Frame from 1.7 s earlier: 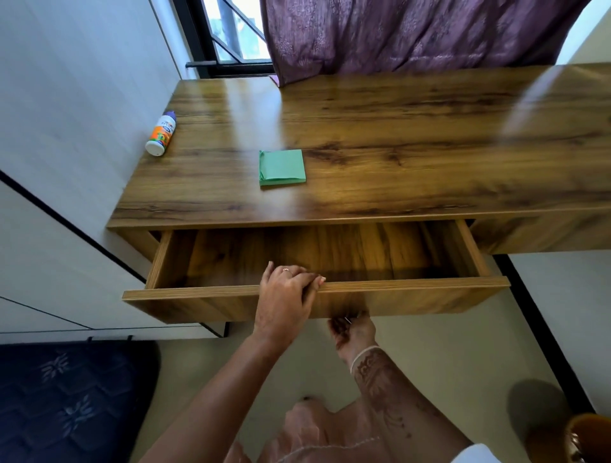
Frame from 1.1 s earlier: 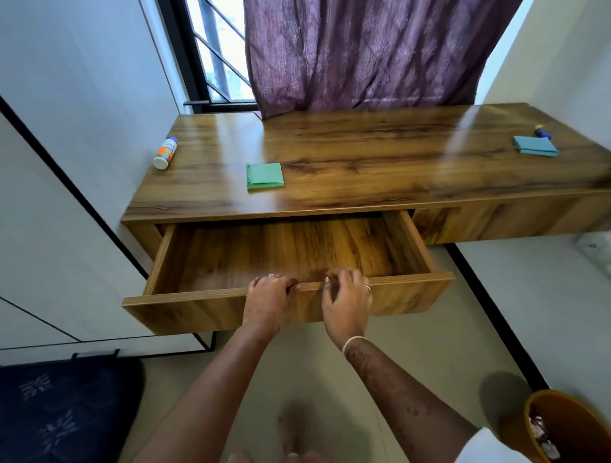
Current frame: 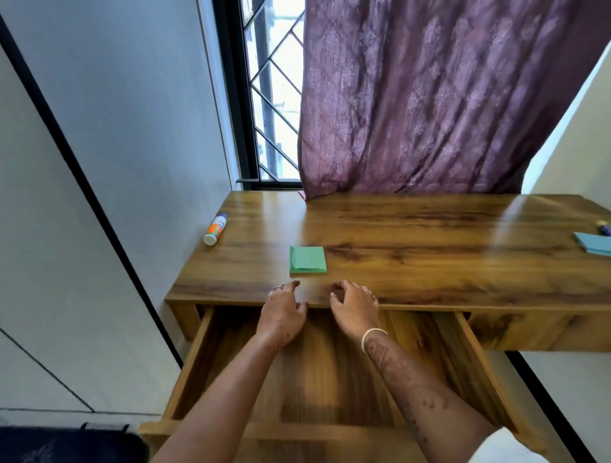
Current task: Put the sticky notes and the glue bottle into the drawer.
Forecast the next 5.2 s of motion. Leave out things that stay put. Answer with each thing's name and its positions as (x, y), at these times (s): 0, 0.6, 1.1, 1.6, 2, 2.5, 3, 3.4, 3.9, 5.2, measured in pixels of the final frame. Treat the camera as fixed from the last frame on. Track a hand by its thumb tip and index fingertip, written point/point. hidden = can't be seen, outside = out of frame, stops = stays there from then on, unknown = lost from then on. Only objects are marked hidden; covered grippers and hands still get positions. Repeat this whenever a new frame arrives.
green sticky note pad: (307, 260) (308, 257) (349, 279) (423, 371) (434, 389) (448, 400) stops
left hand: (306, 298)/(297, 277) (299, 261)/(286, 251) (339, 291)/(327, 275) (408, 381)/(388, 363) (419, 394)/(407, 379) (433, 405)/(430, 402) (446, 344)/(442, 331) (512, 301)/(505, 288) (577, 272)/(567, 259) (574, 241)/(566, 246)
right hand: (333, 293)/(333, 285) (319, 263)/(325, 255) (367, 294)/(378, 277) (462, 382)/(459, 368) (504, 407)/(487, 373) (497, 409)/(489, 376) (518, 373)/(505, 363) (567, 319)/(561, 306) outside (579, 257)/(607, 240)

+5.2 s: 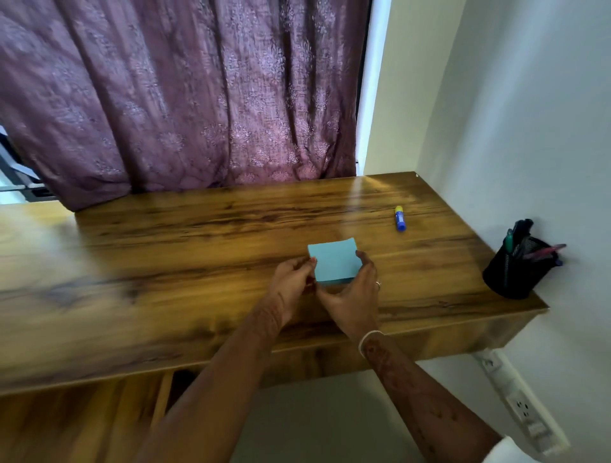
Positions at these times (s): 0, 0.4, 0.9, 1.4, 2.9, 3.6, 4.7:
blue sticky note pad: (335, 261) (218, 341) outside outside outside stops
left hand: (316, 260)/(318, 263) (196, 345)/(203, 334) outside/(65, 452) outside outside outside outside
right hand: (311, 284)/(358, 252) (192, 364)/(249, 327) outside/(123, 455) outside outside outside outside/(9, 311)

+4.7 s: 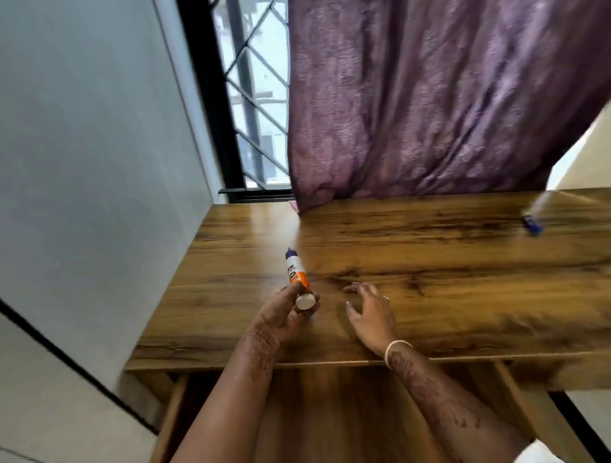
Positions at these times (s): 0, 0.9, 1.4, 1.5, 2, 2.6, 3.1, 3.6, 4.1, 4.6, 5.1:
white and orange glue bottle: (299, 279) (547, 292) (509, 243) (509, 241) (516, 246) (604, 332) outside outside outside outside outside
blue and yellow glue stick: (532, 224) (532, 224) (532, 224) (532, 217) (536, 228) (604, 314) (547, 461) outside outside outside outside
left hand: (306, 289)/(306, 289) (560, 291)/(545, 296) (516, 241)/(511, 248) (515, 240)/(510, 245) (526, 247)/(515, 253) (605, 326)/(579, 326) (501, 443)/(483, 455) outside/(422, 462) outside outside outside
right hand: (346, 305)/(344, 291) (593, 289)/(579, 280) (536, 235)/(533, 219) (529, 227)/(527, 213) (536, 234)/(538, 227) (592, 314)/(584, 285) (525, 438)/(528, 417) outside/(450, 438) outside/(450, 456) outside/(477, 455) outside

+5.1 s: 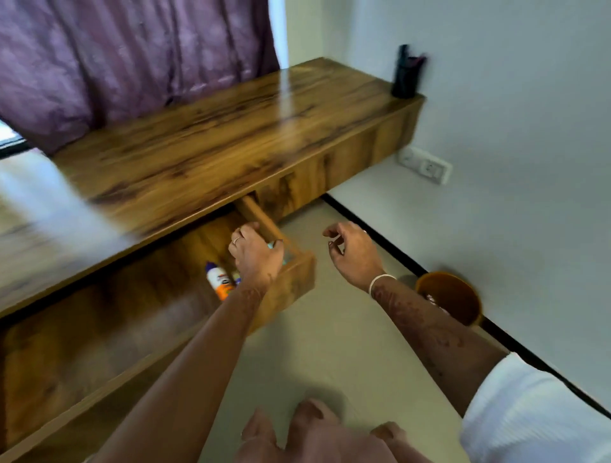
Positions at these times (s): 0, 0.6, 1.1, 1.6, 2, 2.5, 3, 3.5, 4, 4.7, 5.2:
left hand: (279, 238)/(255, 226) outside outside outside outside outside outside outside outside outside outside
right hand: (333, 244)/(325, 236) outside outside outside outside outside outside outside outside outside outside

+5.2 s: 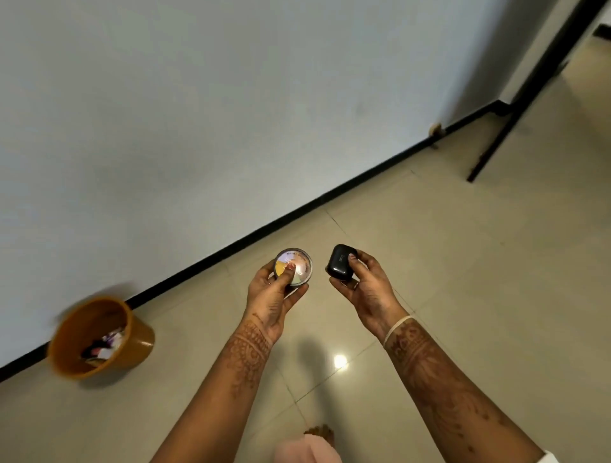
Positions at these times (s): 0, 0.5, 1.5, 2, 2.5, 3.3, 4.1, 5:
round tin with colorful lid: (293, 267) outside hidden hidden hidden hidden hidden hidden
black earbuds case: (342, 262) (178, 422) hidden hidden hidden hidden hidden hidden
left hand: (293, 269)/(286, 261) outside unknown
right hand: (348, 258)/(348, 252) (189, 420)/(186, 392) unknown

